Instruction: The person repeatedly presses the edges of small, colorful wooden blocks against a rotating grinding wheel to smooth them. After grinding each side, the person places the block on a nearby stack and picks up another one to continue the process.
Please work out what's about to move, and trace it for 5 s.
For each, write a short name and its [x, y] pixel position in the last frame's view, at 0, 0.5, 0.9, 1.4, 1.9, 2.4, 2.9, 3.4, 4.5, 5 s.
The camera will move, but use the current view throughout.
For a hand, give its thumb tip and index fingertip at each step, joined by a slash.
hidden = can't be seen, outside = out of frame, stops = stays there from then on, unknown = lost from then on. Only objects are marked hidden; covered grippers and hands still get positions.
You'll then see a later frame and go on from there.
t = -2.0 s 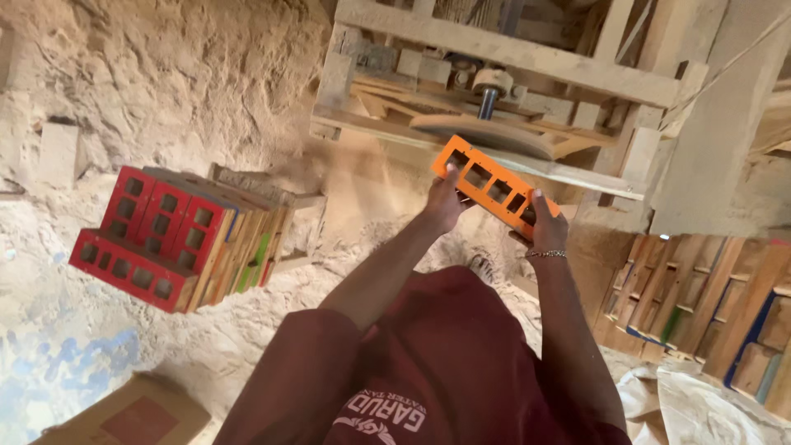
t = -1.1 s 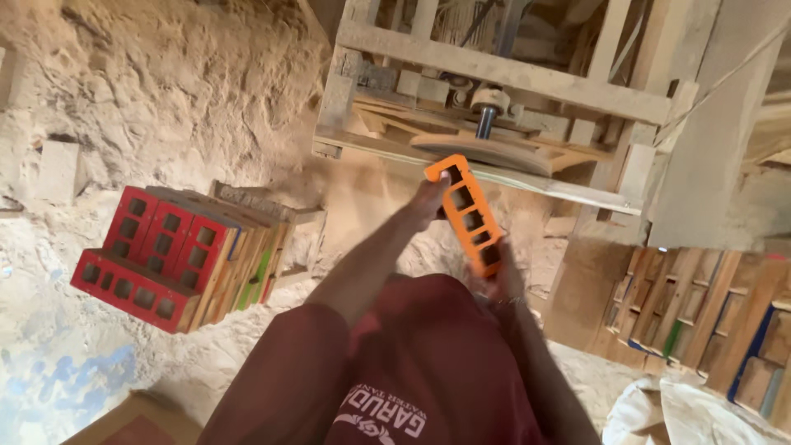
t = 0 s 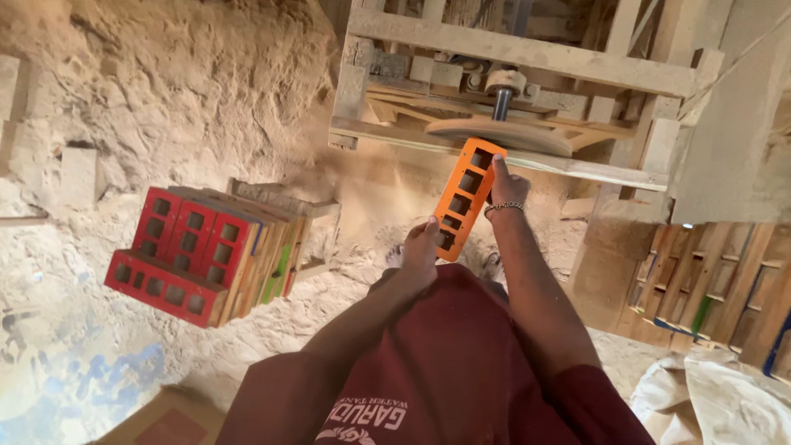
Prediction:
orange wooden block with window cutouts: [467, 198] [449, 178] [610, 263] outside outside outside hidden hidden hidden hidden
red wooden block with window cutouts: [161, 288] [161, 288] [161, 288] [161, 288] [161, 288] [161, 288] [161, 288] [200, 323] [550, 269] [483, 164]
left hand: [434, 218]/[439, 222] [408, 179]/[408, 186] [539, 292]/[543, 265] outside outside [488, 273]/[478, 265] [333, 265]/[307, 262] [266, 318]/[253, 309] [482, 246]/[482, 251] [442, 156]/[446, 162]
right hand: [501, 158]/[509, 180] [504, 175]/[491, 185] [600, 267]/[652, 273] outside outside outside [591, 255]/[609, 234] [566, 302]/[577, 292] [584, 269]/[569, 268] [539, 168]/[518, 188]

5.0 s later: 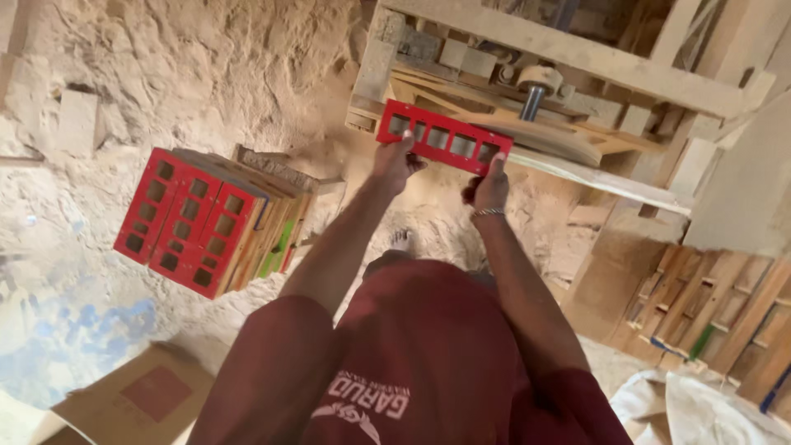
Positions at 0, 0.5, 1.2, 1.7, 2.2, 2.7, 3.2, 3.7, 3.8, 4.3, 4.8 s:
red wooden block with window cutouts: [444, 138] [545, 180] [580, 251] [490, 211] [523, 225] [555, 270] [489, 170] [492, 166] [529, 174] [622, 203] [586, 272]
left hand: [414, 131]/[418, 137] [512, 177]/[510, 178] [528, 252]/[498, 214] [486, 185]/[488, 191] [521, 198]/[518, 207] [550, 238]/[554, 228] [454, 177]/[450, 170] [464, 163]/[464, 153] [488, 164]/[485, 152] [583, 193]/[576, 181] [574, 265]/[575, 248]
right hand: [510, 152]/[488, 171] [617, 194]/[588, 211] [595, 250]/[625, 249] [517, 191]/[489, 199] [551, 201]/[529, 223] [562, 228]/[564, 234] [552, 196]/[522, 209] [566, 184]/[542, 202] [599, 186]/[573, 204] [710, 227]/[676, 231] [622, 246]/[631, 246]

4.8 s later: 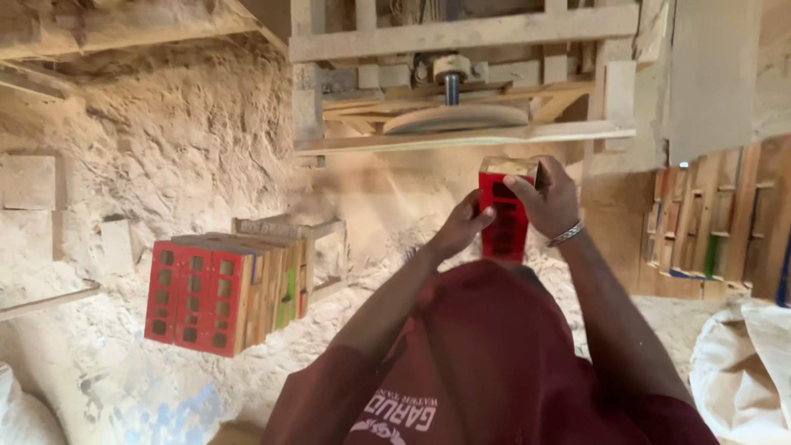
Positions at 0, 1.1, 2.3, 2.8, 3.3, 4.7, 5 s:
red wooden block with window cutouts: [504, 213] [500, 190] [444, 196] [462, 168] [439, 205] [405, 177] [449, 231]
left hand: [491, 210]/[494, 193] [486, 168]/[490, 179] [417, 164]/[430, 165] [433, 151]/[444, 151] [431, 193]/[430, 166] [365, 185]/[372, 187] [396, 230]/[393, 209]
right hand: [516, 174]/[531, 172] [512, 164]/[500, 189] [489, 213]/[465, 223] [513, 175]/[503, 189] [458, 202]/[473, 168] [453, 160]/[448, 164] [493, 218]/[490, 218]

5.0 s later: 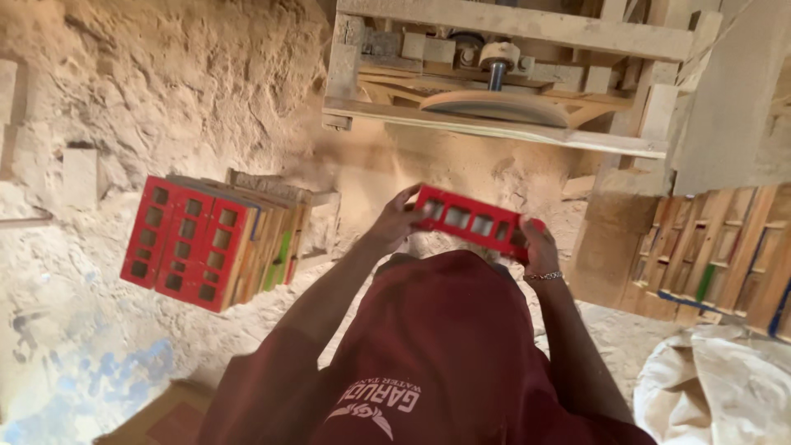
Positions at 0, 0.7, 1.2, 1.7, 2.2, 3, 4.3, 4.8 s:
red wooden block with window cutouts: [477, 224] [473, 189] [485, 184] [467, 192] [455, 183] [441, 167] outside outside
left hand: [424, 213]/[420, 192] [457, 153]/[465, 162] [471, 151]/[478, 153] [467, 189]/[463, 164] [416, 216]/[419, 214] [394, 170]/[397, 168] outside outside
right hand: [526, 219]/[519, 218] [515, 214]/[491, 220] [534, 200]/[514, 203] [490, 190]/[489, 181] [483, 146]/[471, 157] [488, 165]/[466, 167] outside outside

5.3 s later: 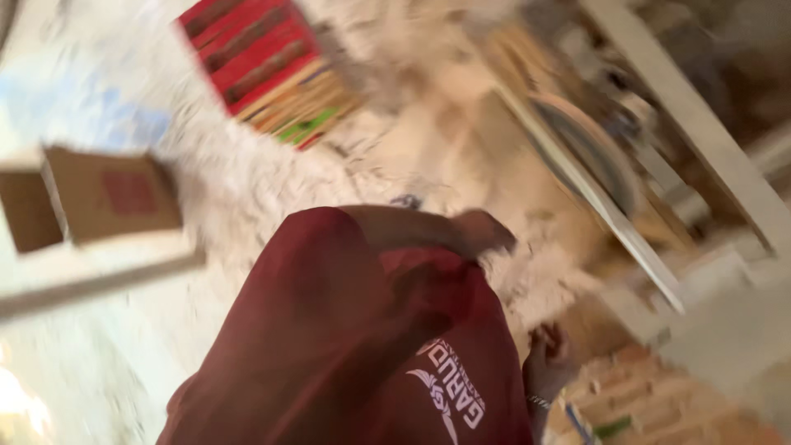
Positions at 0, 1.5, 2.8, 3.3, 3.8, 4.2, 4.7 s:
red wooden block with window cutouts: [272, 74] [512, 191] [599, 206] [631, 285] [527, 214] [506, 177] [561, 219]
left hand: [490, 260]/[514, 254] [471, 183]/[471, 183] [560, 182]/[540, 181] [564, 252]/[556, 255] [526, 205]/[524, 201] [513, 158]/[512, 171] [565, 209]/[552, 216]
right hand: [503, 320]/[504, 308] [529, 244]/[535, 230] [651, 257]/[610, 260] [679, 326]/[668, 326] [560, 202]/[528, 203] [541, 164]/[513, 178] [596, 214]/[565, 221]

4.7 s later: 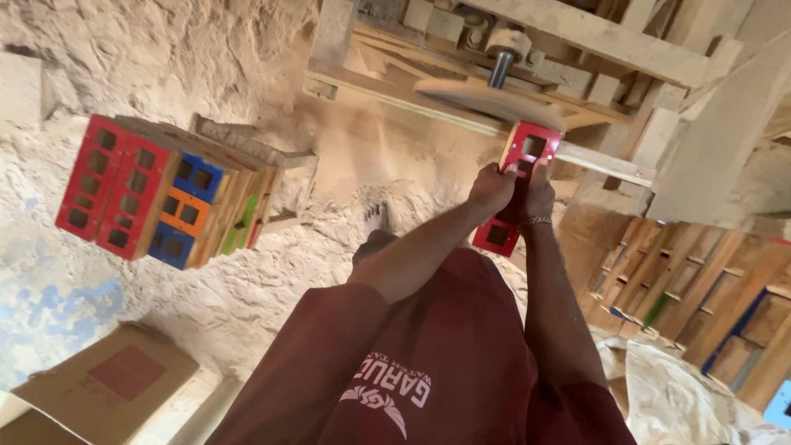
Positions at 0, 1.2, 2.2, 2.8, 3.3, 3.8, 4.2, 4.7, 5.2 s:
red wooden block with window cutouts: [517, 188] [453, 127] [573, 229] [488, 179] [538, 204] [560, 249] [529, 178] [497, 186] [493, 186]
left hand: [513, 164]/[505, 173] [432, 128]/[430, 111] [520, 218]/[512, 189] [490, 140]/[492, 158] [538, 172]/[532, 184] [552, 212]/[553, 200] [495, 155]/[500, 155] [492, 151]/[494, 165] [490, 140]/[489, 155]
right hand: [543, 158]/[518, 172] [527, 140]/[499, 162] [583, 221]/[608, 210] [523, 147]/[497, 169] [573, 178]/[539, 196] [577, 209]/[571, 215] [599, 204]/[565, 204] [537, 229]/[509, 226] [535, 221]/[506, 226]

